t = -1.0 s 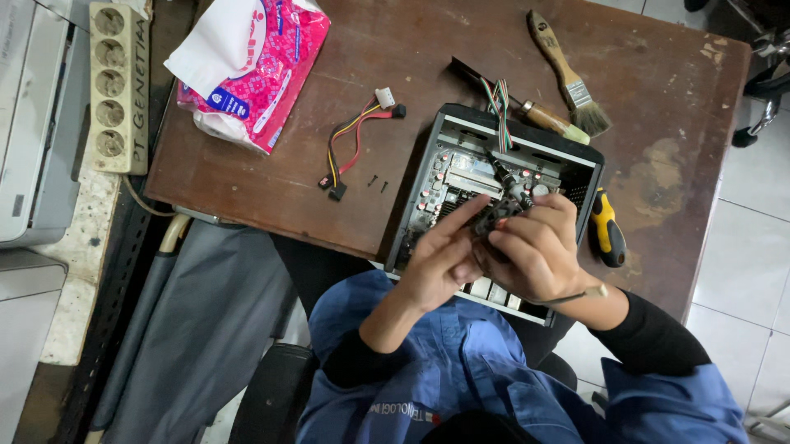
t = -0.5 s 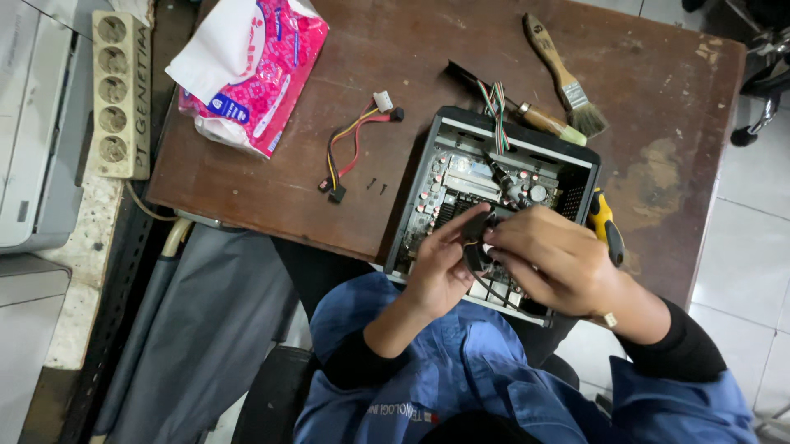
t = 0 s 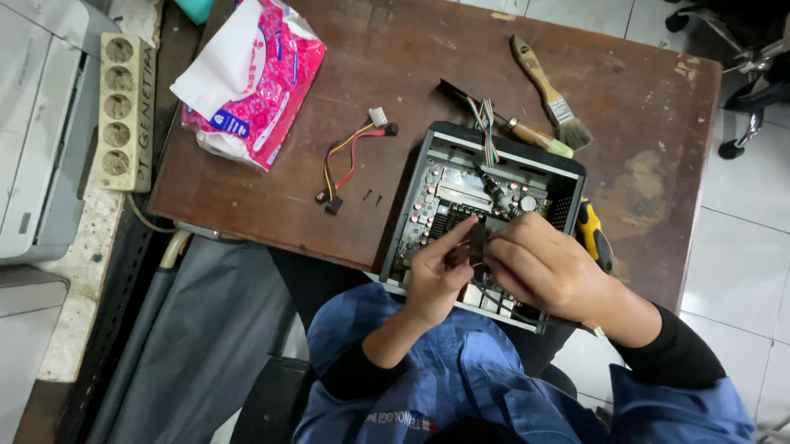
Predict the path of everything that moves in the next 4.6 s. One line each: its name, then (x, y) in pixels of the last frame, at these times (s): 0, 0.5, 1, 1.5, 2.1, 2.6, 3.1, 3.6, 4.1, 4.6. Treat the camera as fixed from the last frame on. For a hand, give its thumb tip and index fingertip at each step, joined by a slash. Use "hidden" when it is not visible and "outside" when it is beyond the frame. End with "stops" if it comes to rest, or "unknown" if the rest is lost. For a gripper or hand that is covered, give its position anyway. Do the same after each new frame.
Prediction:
small black cooling fan: (479, 243) (482, 252) (483, 249) (484, 267) (458, 256) (469, 267) (476, 280) (416, 251) (408, 236) (447, 206)
left hand: (473, 270)/(469, 222) (487, 280)/(467, 223) (491, 281)/(471, 223) (476, 261)/(483, 235) (447, 252)/(447, 234) (480, 299)/(478, 252) (470, 287)/(474, 273) (406, 245)/(412, 243) (394, 238)/(400, 237) (367, 220)/(369, 216)
right hand: (491, 261)/(486, 250) (504, 259)/(493, 261) (502, 263)/(499, 265) (484, 258)/(487, 258) (476, 261)/(475, 260) (485, 282)/(484, 273) (482, 288)/(470, 276) (401, 255)/(397, 246) (398, 241)/(387, 233) (432, 205)/(420, 194)

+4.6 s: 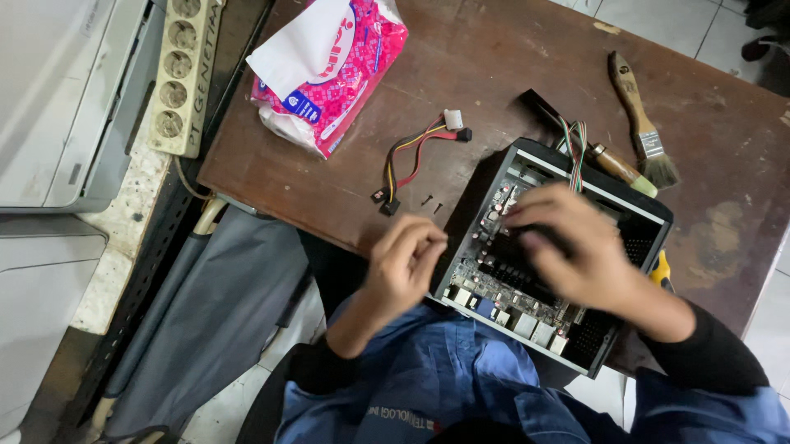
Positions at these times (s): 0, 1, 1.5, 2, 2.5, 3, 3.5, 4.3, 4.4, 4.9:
small black cooling fan: (538, 241) (556, 221) (454, 196) (487, 198) (522, 200) (562, 203) (680, 233) (576, 238) (579, 247) (581, 259)
small black screw: hidden hidden hidden hidden (366, 261) (439, 205) stops
small black screw: hidden hidden hidden hidden (371, 259) (442, 206) stops
left hand: (441, 237)/(443, 233) (413, 205)/(415, 181) (423, 208)/(414, 168) (354, 241)/(316, 194) (358, 274)/(341, 196) (409, 252)/(400, 207) (565, 281)/(578, 271) (554, 274)/(572, 206) (575, 279)/(602, 223) (586, 275)/(594, 236)
right hand: (520, 237)/(509, 222) (537, 212)/(528, 204) (438, 213)/(434, 206) (438, 210)/(438, 205) (433, 202)/(426, 193) (556, 181)/(542, 173) (718, 252)/(683, 215) (596, 257)/(596, 213) (592, 263)/(592, 220) outside

